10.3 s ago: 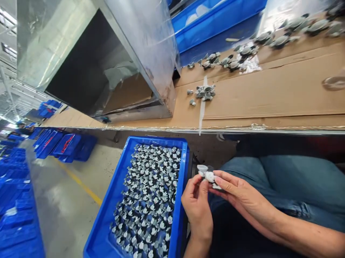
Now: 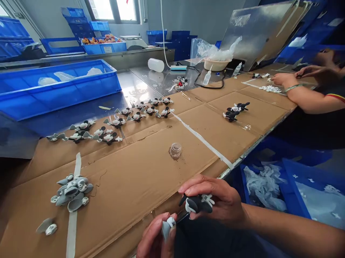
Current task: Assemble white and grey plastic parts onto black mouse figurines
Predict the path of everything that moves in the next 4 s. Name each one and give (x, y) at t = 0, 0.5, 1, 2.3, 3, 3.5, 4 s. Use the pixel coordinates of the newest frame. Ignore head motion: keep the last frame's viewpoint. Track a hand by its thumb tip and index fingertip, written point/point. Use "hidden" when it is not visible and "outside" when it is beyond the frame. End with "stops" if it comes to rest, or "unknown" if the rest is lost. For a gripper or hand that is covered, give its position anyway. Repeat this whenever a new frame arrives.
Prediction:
black mouse figurine: (197, 204) (196, 208) (194, 209) (196, 220) stops
grey cone part with white glove: hidden (171, 224) (172, 224) (175, 226) (174, 228) (173, 230) (174, 232)
right hand: (192, 226)/(185, 197) (187, 223)/(184, 201) (187, 221)/(183, 202) (195, 227)/(187, 217) (192, 246)/(187, 217) (187, 247)/(187, 218) outside/(188, 219)

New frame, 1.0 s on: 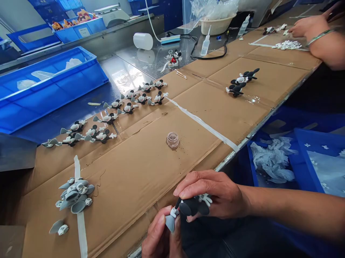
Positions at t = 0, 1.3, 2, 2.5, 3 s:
black mouse figurine: (194, 205) (196, 216) (194, 216) stops
left hand: (182, 215)/(166, 214) (181, 222)/(172, 215) (182, 227)/(171, 219) stops
right hand: (187, 217)/(180, 200) (195, 223)/(187, 214) (192, 243)/(186, 214) (188, 243)/(186, 214) outside/(187, 216)

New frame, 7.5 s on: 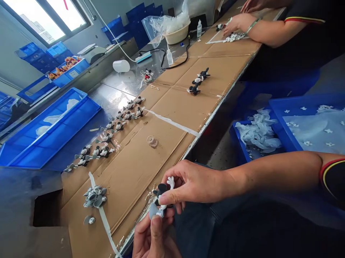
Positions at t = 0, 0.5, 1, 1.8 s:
black mouse figurine: (164, 193) (166, 189) (162, 194) (155, 194)
grey cone part with white glove: (156, 211) (157, 213) (159, 223) (153, 219)
left hand: (158, 213)/(153, 214) (161, 214)/(155, 217) (165, 219)/(156, 235) (159, 218)/(154, 231)
right hand: (154, 214)/(168, 205) (147, 207)/(169, 194) (147, 218)/(172, 201) (146, 216)/(165, 199)

